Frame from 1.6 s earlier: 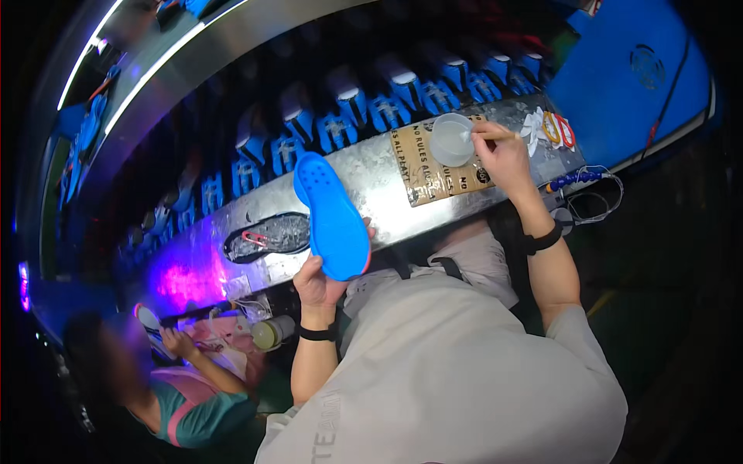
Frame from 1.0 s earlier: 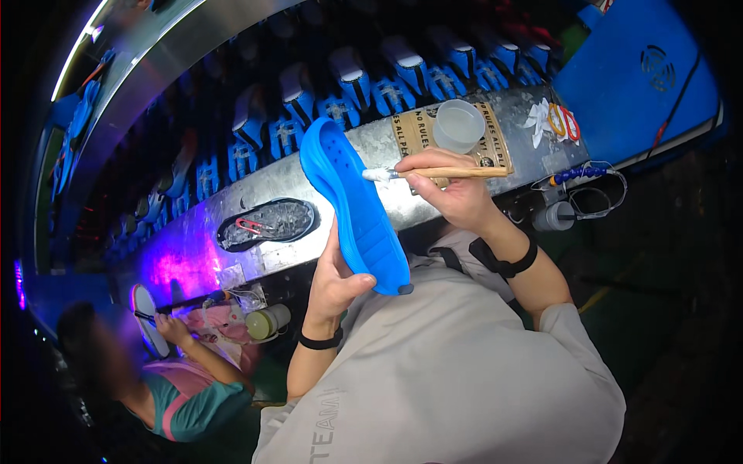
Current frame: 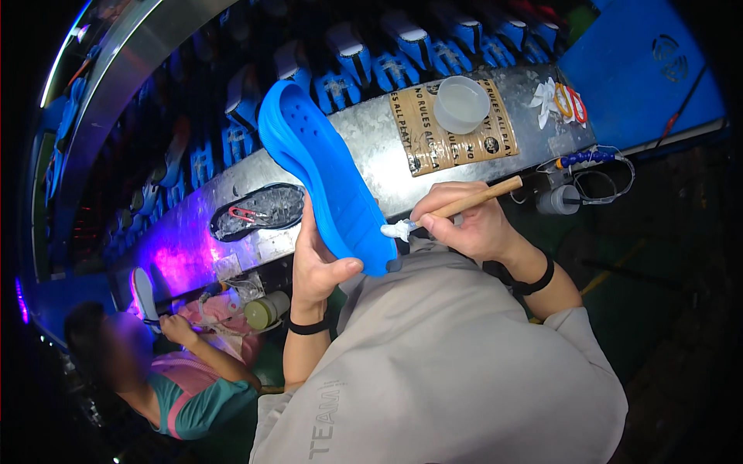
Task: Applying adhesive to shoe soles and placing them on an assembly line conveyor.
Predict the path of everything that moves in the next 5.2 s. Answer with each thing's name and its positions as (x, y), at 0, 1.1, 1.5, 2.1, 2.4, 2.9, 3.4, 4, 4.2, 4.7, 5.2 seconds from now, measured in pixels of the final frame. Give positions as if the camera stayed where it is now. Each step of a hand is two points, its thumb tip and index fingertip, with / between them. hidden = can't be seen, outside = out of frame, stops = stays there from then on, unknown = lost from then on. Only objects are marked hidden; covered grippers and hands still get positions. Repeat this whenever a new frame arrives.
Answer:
wooden-handled glue brush: (455, 208) (474, 184) (482, 185) (511, 114) (488, 94) (509, 108) (468, 176) (448, 195) (447, 206) (450, 232) (470, 202)
blue shoe sole: (327, 179) outside (129, 9) stops
blue shoe sole: hidden (64, 112) (64, 112) (58, 131) (92, 172) (356, 267) (371, 242) (346, 232) (337, 226) (318, 215) (111, 51)
right hand: (426, 220)/(422, 222) (458, 189)/(448, 186) (463, 188)/(454, 187) (492, 113)/(491, 112) (477, 99)/(478, 101) (484, 108)/(482, 105) (444, 182)/(436, 178) (419, 205)/(413, 201) (416, 220)/(409, 216) (420, 249)/(412, 247) (453, 209)/(438, 205)

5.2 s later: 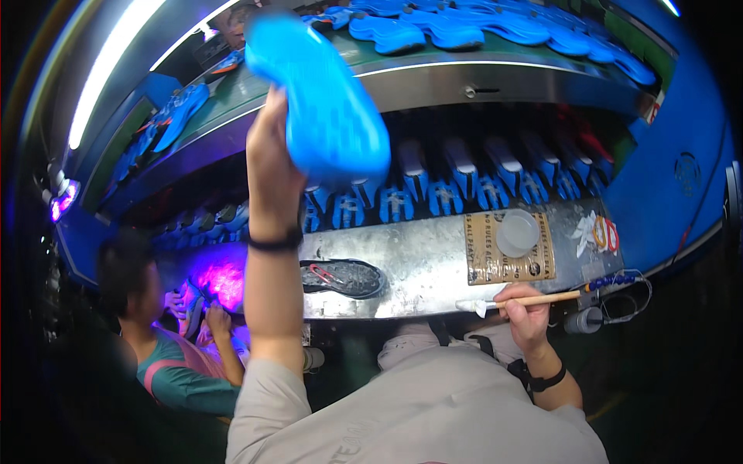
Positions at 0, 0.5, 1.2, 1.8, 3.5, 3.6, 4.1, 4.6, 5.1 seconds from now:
wooden-handled glue brush: (520, 302) (521, 296) (519, 285) (562, 232) (516, 296) (515, 296) (535, 285) (529, 286) (523, 290)
blue shoe sole: (316, 99) (227, 61) hidden hidden hidden hidden hidden hidden hidden
blue shoe sole: (180, 114) (180, 114) (181, 125) (434, 300) (435, 277) (435, 277) (396, 269) (379, 254) (307, 60)
left hand: (284, 96)/(314, 71) (231, 81)/(225, 76) (151, 158)/(148, 168) (415, 268)/(435, 253) (432, 297)/(442, 272) (431, 296)/(441, 271) (387, 280)/(414, 265) (369, 263)/(404, 242) (261, 61)/(264, 59)
right hand: (508, 305)/(499, 301) (507, 298)/(502, 296) (508, 286)/(503, 284) (551, 233)/(550, 233) (495, 302)/(492, 299) (495, 302)/(491, 299) (520, 290)/(511, 285) (517, 290)/(509, 285) (511, 292)/(505, 289)

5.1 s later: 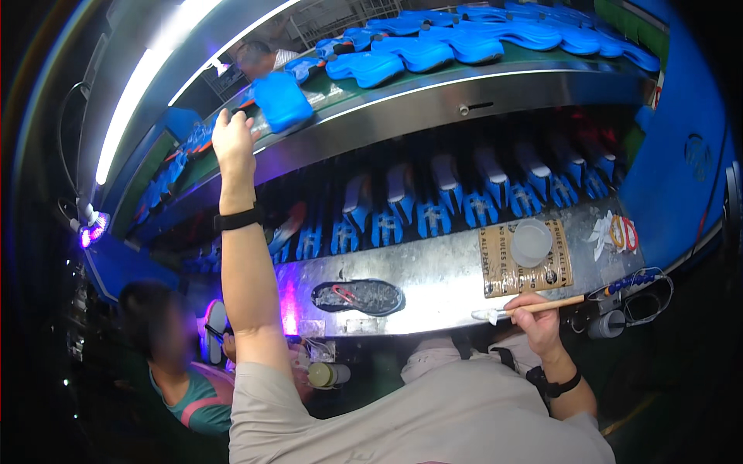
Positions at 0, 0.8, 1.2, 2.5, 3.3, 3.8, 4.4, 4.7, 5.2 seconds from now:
wooden-handled glue brush: (529, 309) (505, 304) (501, 305) (560, 241) (497, 288) (497, 325) (513, 318) (500, 330) (538, 302)
blue shoe sole: hidden (251, 92) (240, 100) (424, 301) (431, 304) (424, 296) (413, 287) (408, 283) (363, 185)
left hand: (241, 107)/(245, 103) (237, 116)/(237, 103) (239, 116)/(241, 112) (392, 315)/(430, 307) (425, 352)/(428, 302) (418, 347)/(421, 298) unknown
right hand: (516, 312)/(509, 310) (492, 302)/(491, 296) (487, 301)/(487, 296) (544, 243)/(545, 241) (477, 291)/(473, 284) (476, 329)/(474, 326) (486, 323)/(481, 320) (481, 335)/(477, 333) (531, 301)/(524, 299)

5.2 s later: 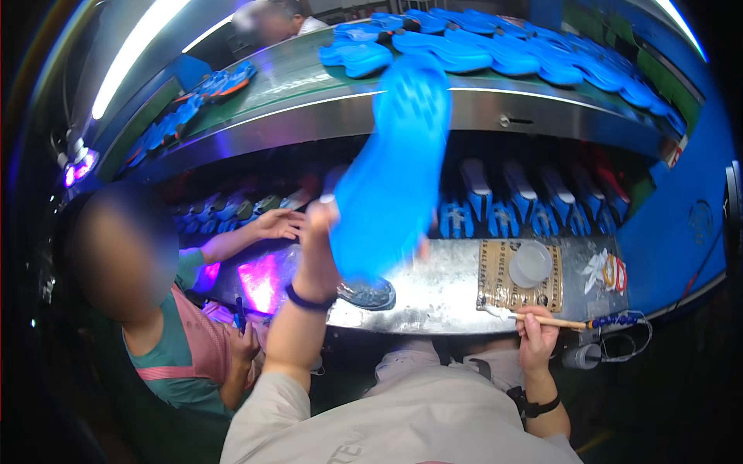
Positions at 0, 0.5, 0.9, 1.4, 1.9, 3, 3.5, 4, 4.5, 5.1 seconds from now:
wooden-handled glue brush: (534, 318) (531, 324) (532, 325) (564, 292) (561, 259) (506, 294) (498, 323) (504, 326) (494, 337) (521, 310)
blue shoe sole: (392, 168) (309, 42) stops
blue shoe sole: (230, 79) (228, 77) (228, 77) (243, 78) (285, 161) (443, 298) (436, 289) (431, 281) (431, 279) (414, 278)
left hand: (324, 196)/(413, 179) (266, 70)/(266, 73) (219, 100)/(219, 96) (226, 89)/(228, 95) (285, 202)/(292, 186) (430, 351)/(432, 297) (420, 343)/(423, 290) (421, 346)/(416, 280) (424, 347)/(415, 276) (362, 304)/(421, 286)
right hand: (528, 315)/(521, 312) (522, 320)/(515, 318) (519, 321)/(513, 319) (548, 287)/(547, 284) (549, 260)/(550, 260) (488, 293)/(484, 287) (478, 322)/(475, 319) (477, 328)/(475, 326) (471, 337)/(471, 336) (504, 302)/(500, 295)

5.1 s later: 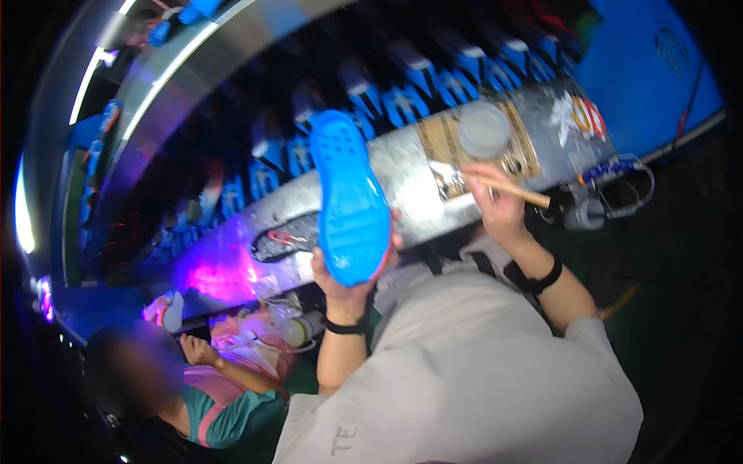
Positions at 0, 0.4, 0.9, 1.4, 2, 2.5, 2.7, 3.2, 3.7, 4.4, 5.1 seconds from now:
wooden-handled glue brush: (497, 184) (469, 188) (471, 193) (468, 199) (465, 197) (510, 150) (529, 115) (544, 123) (536, 134) (491, 171) (498, 180)
blue shoe sole: (351, 197) (90, 106) (125, 61) (164, 10) stops
blue shoe sole: hidden hidden (82, 168) (85, 167) (89, 165) (253, 156) (342, 177) (370, 160) (381, 164) (421, 215) (412, 220)
left hand: (310, 252)/(370, 200) (120, 182)/(186, 93) (162, 49)/(144, 66) (146, 51)/(134, 46) (106, 191)/(99, 192) (208, 251)/(192, 215) (266, 229)/(253, 217) (350, 168)/(334, 137) (373, 161)/(380, 150) (418, 242)/(414, 201) (410, 251)/(410, 205)
right hand: (473, 181)/(466, 174) (458, 186)/(454, 178) (460, 192)/(454, 183) (459, 197)/(453, 188) (450, 197)/(447, 187) (492, 150)/(488, 143) (513, 117)/(512, 119) (517, 118)/(514, 115) (519, 133)/(514, 129) (472, 172)/(465, 168) (473, 188)/(468, 185)

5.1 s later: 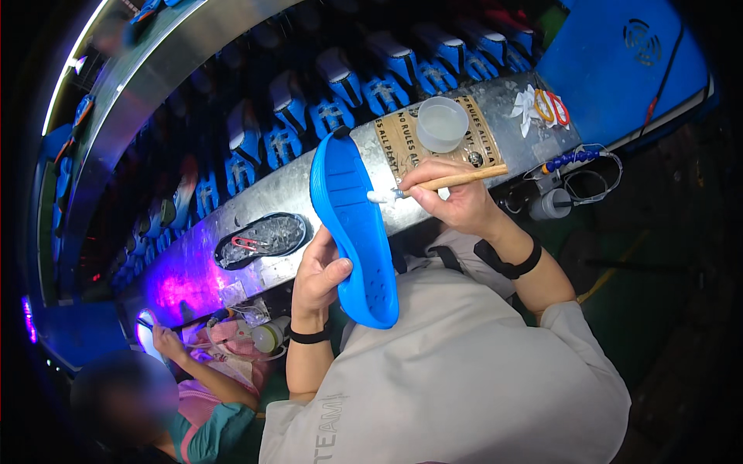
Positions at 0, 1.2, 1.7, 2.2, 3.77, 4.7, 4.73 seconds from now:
wooden-handled glue brush: (441, 182) (476, 191) (464, 191) (464, 184) (463, 108) (424, 171) (422, 171)
blue shoe sole: (353, 230) (292, 229) (239, 193) (126, 57) stops
blue shoe sole: (81, 116) (81, 116) (81, 116) (81, 116) (283, 200) (331, 207) (330, 207)
left hand: (349, 263)/(353, 212) (277, 246)/(301, 204) (175, 228)/(247, 164) (89, 91)/(89, 96) (268, 215)/(277, 199) (331, 255)/(345, 216) (331, 256)/(345, 217)
right hand: (413, 192)/(409, 190) (466, 196)/(446, 193) (455, 195)/(440, 195) (455, 187)/(444, 186) (451, 116)/(455, 116) (398, 179)/(391, 175) (395, 180)/(388, 175)

